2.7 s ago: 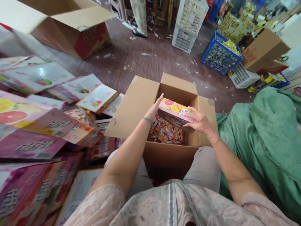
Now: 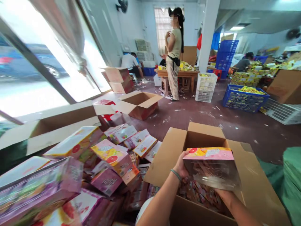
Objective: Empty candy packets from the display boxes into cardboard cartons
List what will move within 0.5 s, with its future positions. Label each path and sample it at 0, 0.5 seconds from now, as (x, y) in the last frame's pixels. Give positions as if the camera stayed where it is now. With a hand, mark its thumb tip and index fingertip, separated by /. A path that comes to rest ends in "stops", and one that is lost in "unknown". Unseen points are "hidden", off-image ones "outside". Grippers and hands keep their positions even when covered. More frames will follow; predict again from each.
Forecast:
pink and yellow candy display box: (211, 166) (198, 142)
left hand: (189, 151)/(199, 156) (175, 144)/(184, 143)

